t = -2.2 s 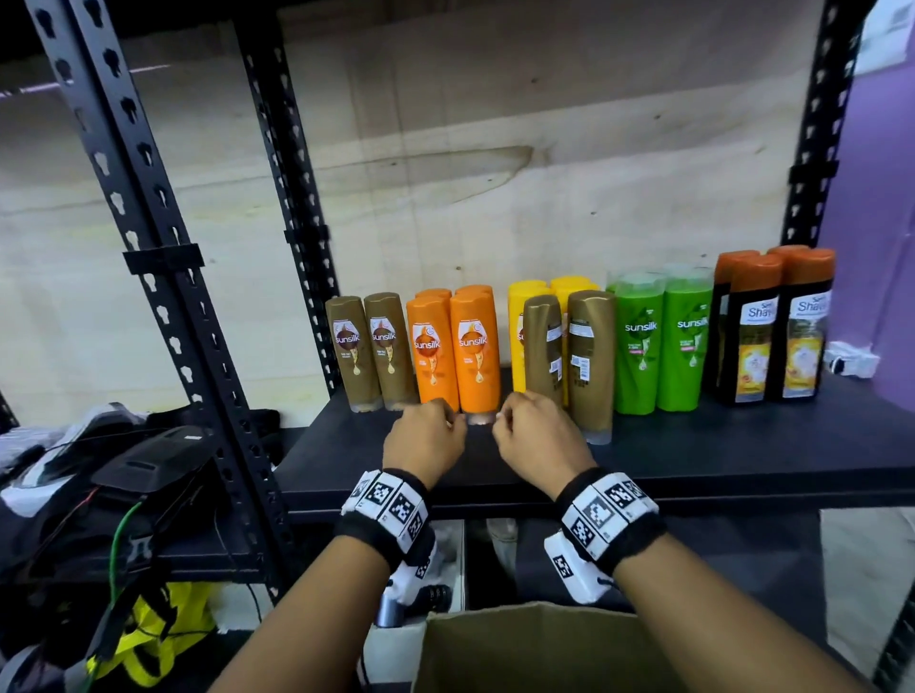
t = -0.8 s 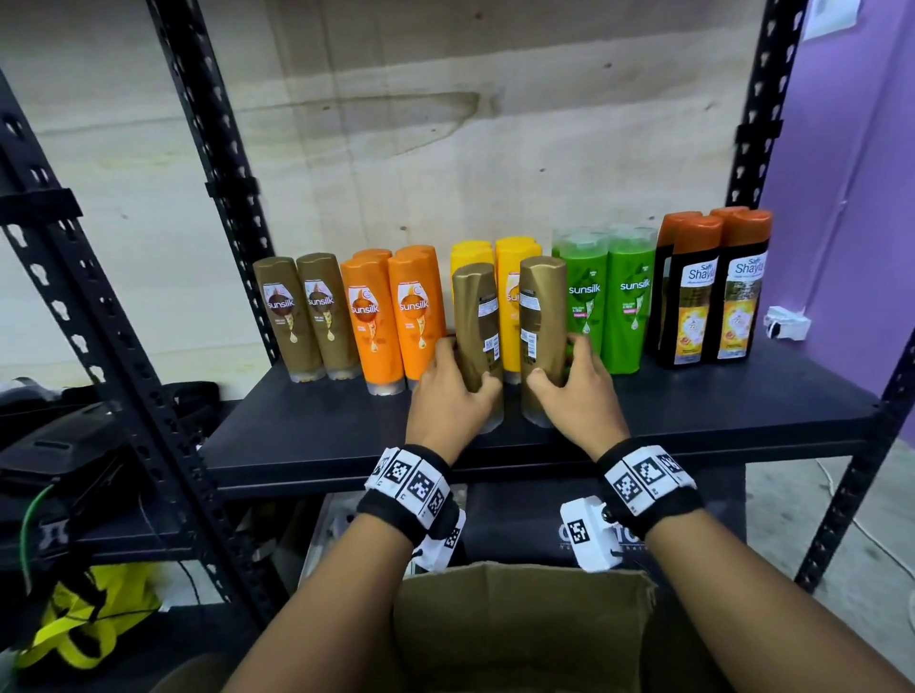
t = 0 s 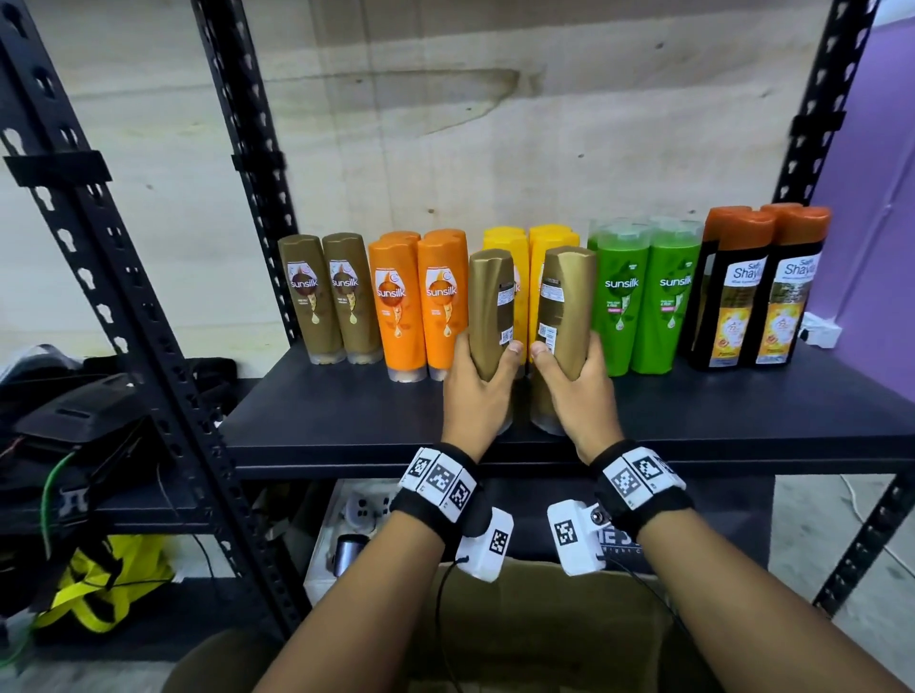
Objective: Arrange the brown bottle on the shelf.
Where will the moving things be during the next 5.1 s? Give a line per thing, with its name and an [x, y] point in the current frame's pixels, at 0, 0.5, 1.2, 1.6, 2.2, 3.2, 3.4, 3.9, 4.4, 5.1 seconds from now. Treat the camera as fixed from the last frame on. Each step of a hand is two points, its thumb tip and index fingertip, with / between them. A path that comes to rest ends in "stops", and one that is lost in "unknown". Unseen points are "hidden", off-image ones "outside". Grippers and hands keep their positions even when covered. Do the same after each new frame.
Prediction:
brown Sunsilk bottle: [492, 336] [346, 325] [237, 355] [234, 349] [230, 348] [239, 349] [240, 347] [242, 350] [239, 352] [259, 340]
brown Sunsilk bottle: [563, 337] [446, 331] [340, 350] [321, 344] [318, 349] [313, 347] [312, 346] [313, 346] [298, 349] [315, 337]
left hand: [515, 344]/[491, 323] [379, 324]/[349, 309] [276, 358]/[243, 343] [274, 356]/[238, 337] [234, 359]/[241, 351] [243, 357]/[235, 348] [265, 359]/[228, 345] [267, 361]/[239, 350] [260, 328]/[201, 294] [287, 331]/[231, 286]
right hand: [534, 346]/[559, 326] [419, 337]/[447, 308] [310, 364]/[343, 332] [304, 345]/[330, 324] [324, 370]/[337, 339] [302, 383]/[334, 355] [304, 387]/[332, 356] [306, 392]/[334, 349] [283, 328]/[306, 253] [307, 326]/[317, 248]

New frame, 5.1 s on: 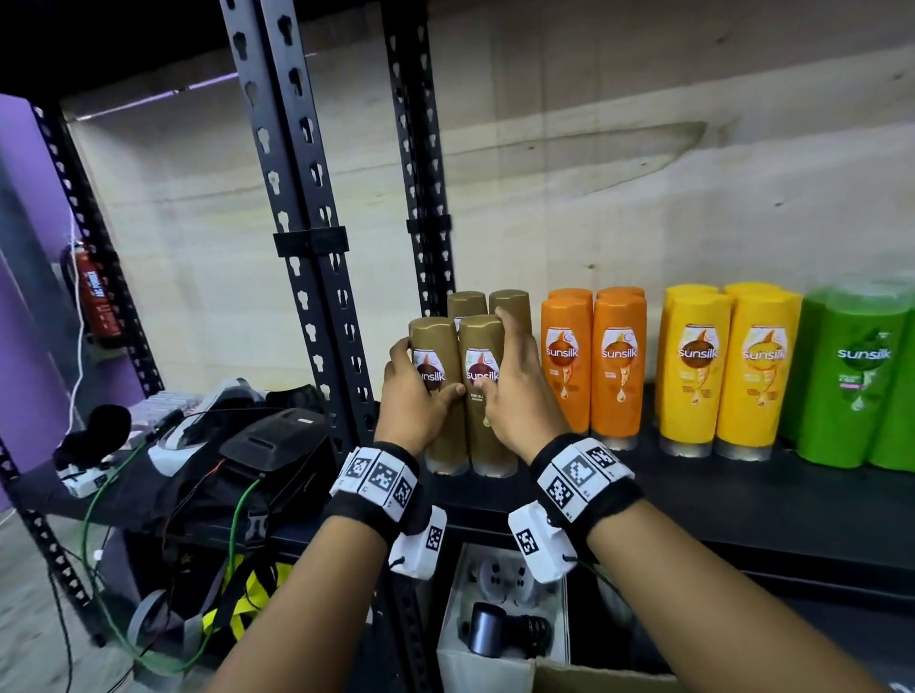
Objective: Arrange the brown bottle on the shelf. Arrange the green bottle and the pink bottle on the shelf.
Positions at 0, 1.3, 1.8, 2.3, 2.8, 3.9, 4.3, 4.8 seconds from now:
brown Sunsilk bottle: [437, 394] [459, 367] stops
brown Sunsilk bottle: [488, 394] [501, 368] [500, 367] [503, 359] stops
left hand: [460, 387]/[412, 341] [480, 360]/[441, 328] [480, 364]/[442, 339] [468, 405]/[456, 414] [572, 460]/[554, 486] [598, 74]/[585, 104] outside outside
right hand: [483, 384]/[502, 308] [500, 368]/[518, 292] [487, 364]/[525, 297] [505, 404]/[510, 399] [703, 502]/[696, 514] [665, 107]/[656, 129] outside outside

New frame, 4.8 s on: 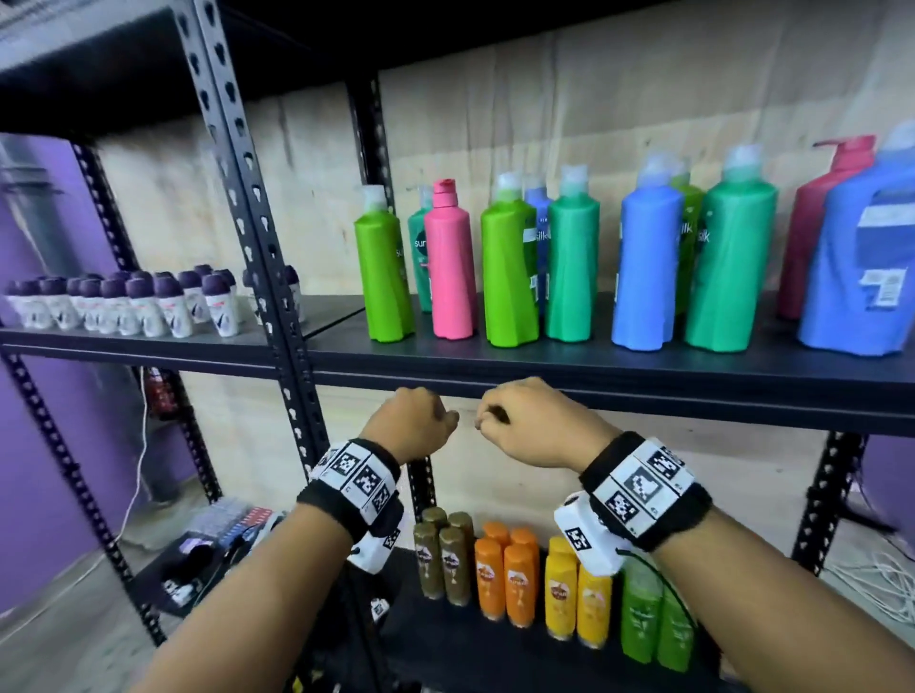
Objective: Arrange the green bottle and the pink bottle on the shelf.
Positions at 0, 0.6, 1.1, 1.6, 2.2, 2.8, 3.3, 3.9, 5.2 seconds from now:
lime green pump bottle: [383, 270] [383, 270] [391, 275] [397, 284] [498, 285] [506, 276] [502, 270] [488, 272] [488, 272]
pink pump bottle: [450, 266] [450, 266] [463, 272] [472, 272] [598, 272] [623, 276] [622, 275] [667, 272] [629, 279]
cyan Sunsilk pump bottle: [573, 261] [573, 261] [573, 261] [573, 261] [573, 261] [573, 261] [573, 261] [573, 261] [551, 285]
left hand: [451, 412]/[435, 432] [391, 271]/[352, 241] [403, 260]/[357, 228] [408, 252]/[376, 234] [520, 252]/[486, 230] [530, 246]/[498, 229] [521, 247]/[490, 239] [594, 229]/[560, 194] [576, 265]/[525, 202]
right hand: [485, 417]/[486, 434] [415, 266]/[452, 207] [423, 261]/[475, 211] [437, 252]/[492, 206] [567, 240]/[642, 189] [585, 259]/[676, 198] [587, 259]/[676, 198] [642, 244]/[734, 189] [626, 253]/[696, 193]

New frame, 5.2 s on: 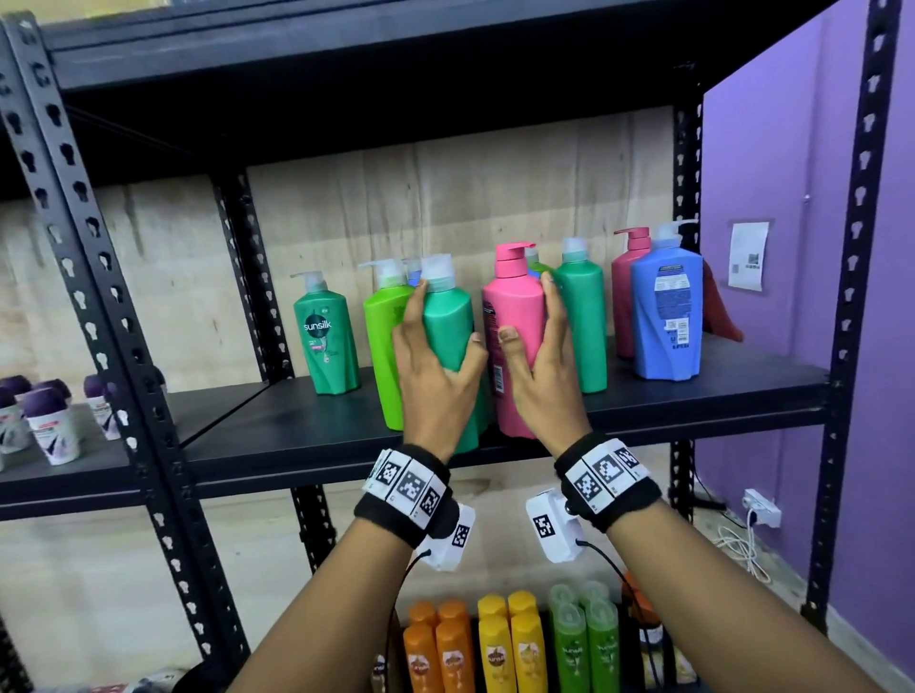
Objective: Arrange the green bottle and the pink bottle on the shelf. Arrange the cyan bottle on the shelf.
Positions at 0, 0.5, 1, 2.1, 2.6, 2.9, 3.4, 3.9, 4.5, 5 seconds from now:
pink pump bottle: [515, 346] [468, 337] stops
cyan Sunsilk pump bottle: [450, 357] [418, 364] [427, 364] [473, 350] [409, 358] [302, 366] [222, 384] [237, 373] [255, 368] [265, 368]
cyan Sunsilk pump bottle: [580, 319] [580, 319] [580, 319] [584, 323] [509, 334] [392, 348] [290, 370] [310, 361] [317, 359] [308, 359]
left hand: [472, 340]/[421, 290] [442, 344]/[386, 292] [450, 345]/[394, 295] [499, 329]/[447, 283] [432, 330]/[369, 280] [324, 340]/[257, 284] [241, 361]/[179, 313] [226, 348]/[208, 344] [214, 361]/[225, 363] [218, 367]/[239, 367]
right hand: [510, 327]/[552, 278] [461, 331]/[486, 279] [487, 319]/[498, 308] [561, 297]/[594, 290] [486, 304]/[516, 281] [373, 317]/[413, 292] [268, 347]/[314, 318] [314, 338]/[339, 319] [337, 345]/[343, 331] [288, 267]/[297, 256]

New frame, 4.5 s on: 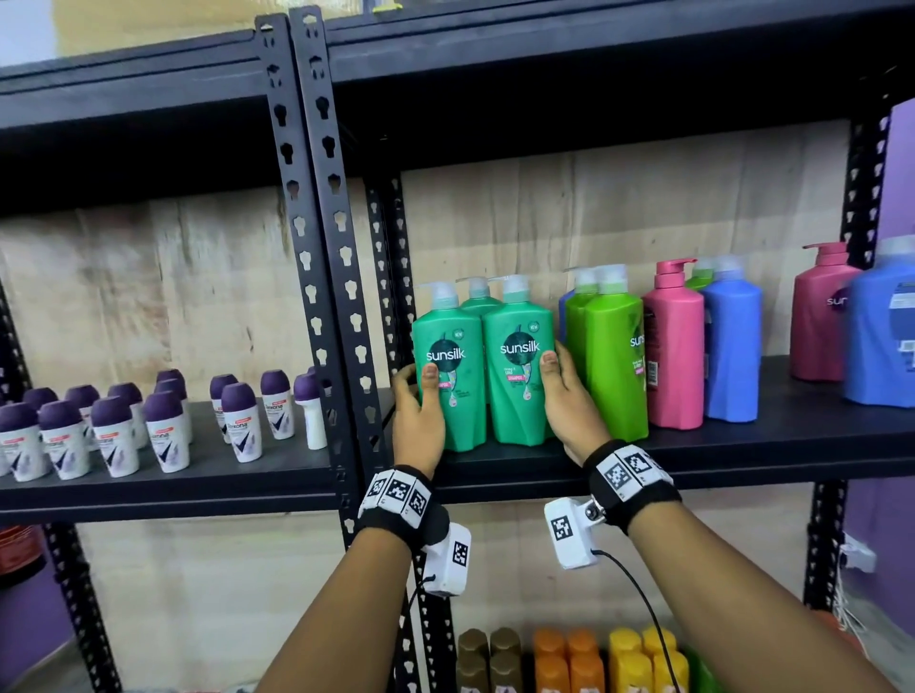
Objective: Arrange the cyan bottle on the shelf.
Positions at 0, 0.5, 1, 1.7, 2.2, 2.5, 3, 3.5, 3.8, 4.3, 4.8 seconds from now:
cyan Sunsilk pump bottle: [450, 373] [451, 373] [451, 373] [451, 372] [441, 371] [423, 369] [422, 367] [423, 368] [422, 369] [457, 362] [485, 360]
cyan Sunsilk pump bottle: [520, 366] [520, 365] [519, 365] [519, 366] [517, 365] [500, 361] [485, 353] [483, 353] [484, 353] [491, 338] hidden
left hand: [427, 363]/[423, 366] [423, 369]/[426, 370] [423, 369]/[429, 370] [423, 368]/[429, 370] [466, 378]/[415, 368] [446, 379]/[394, 368] [445, 380]/[395, 368] [445, 380]/[394, 369] [446, 380]/[394, 369] [482, 397]/[427, 362] [504, 423]/[462, 384]
right hand: [546, 352]/[539, 338] [507, 269]/[505, 259] [490, 272]/[484, 291] [488, 273]/[483, 290] [487, 339]/[549, 300] [469, 335]/[520, 309] [462, 330]/[505, 310] [458, 329]/[502, 318] [458, 330]/[505, 318] [476, 371]/[501, 352] [485, 389]/[512, 364]

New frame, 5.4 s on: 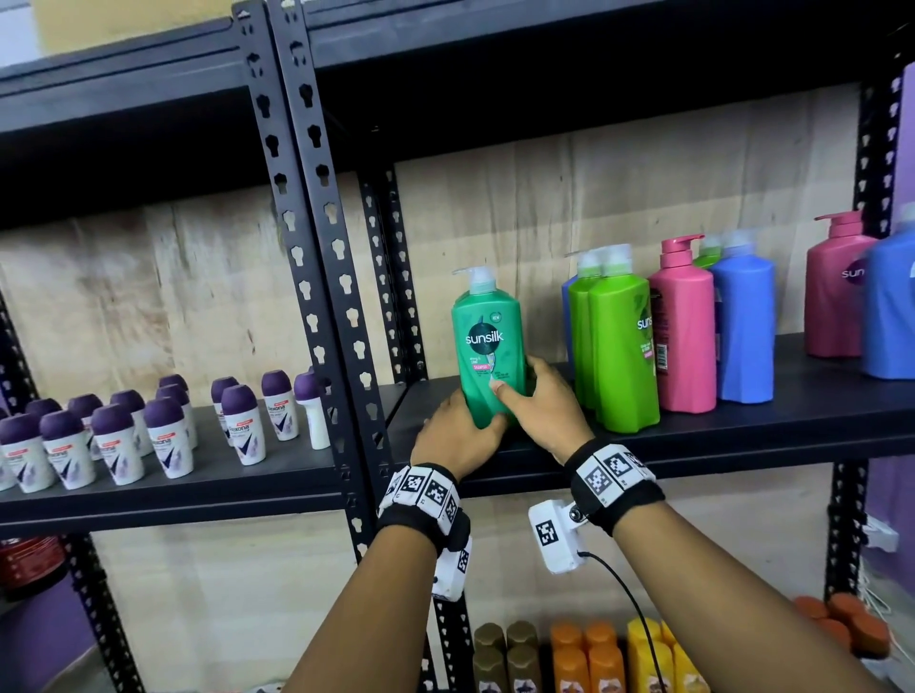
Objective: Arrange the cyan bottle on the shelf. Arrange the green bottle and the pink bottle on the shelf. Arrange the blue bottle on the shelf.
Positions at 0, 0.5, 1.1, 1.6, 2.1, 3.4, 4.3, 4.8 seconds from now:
lime green pump bottle: [623, 346] [623, 346] [623, 346] [627, 344] [618, 345] [909, 321] [828, 307] [839, 306]
pink pump bottle: [683, 332] [683, 332] [683, 332] [686, 332] [692, 336] outside outside outside
left hand: [502, 413]/[477, 403] [519, 373]/[509, 390] [628, 321]/[584, 288] [652, 350]/[590, 294] [656, 344]/[588, 319] outside/[863, 280] [878, 303]/[793, 292] [873, 306]/[805, 296]
right hand: [496, 383]/[515, 359] [560, 378]/[556, 382] [689, 321]/[708, 287] [672, 335]/[714, 269] [674, 322]/[727, 281] outside outside outside

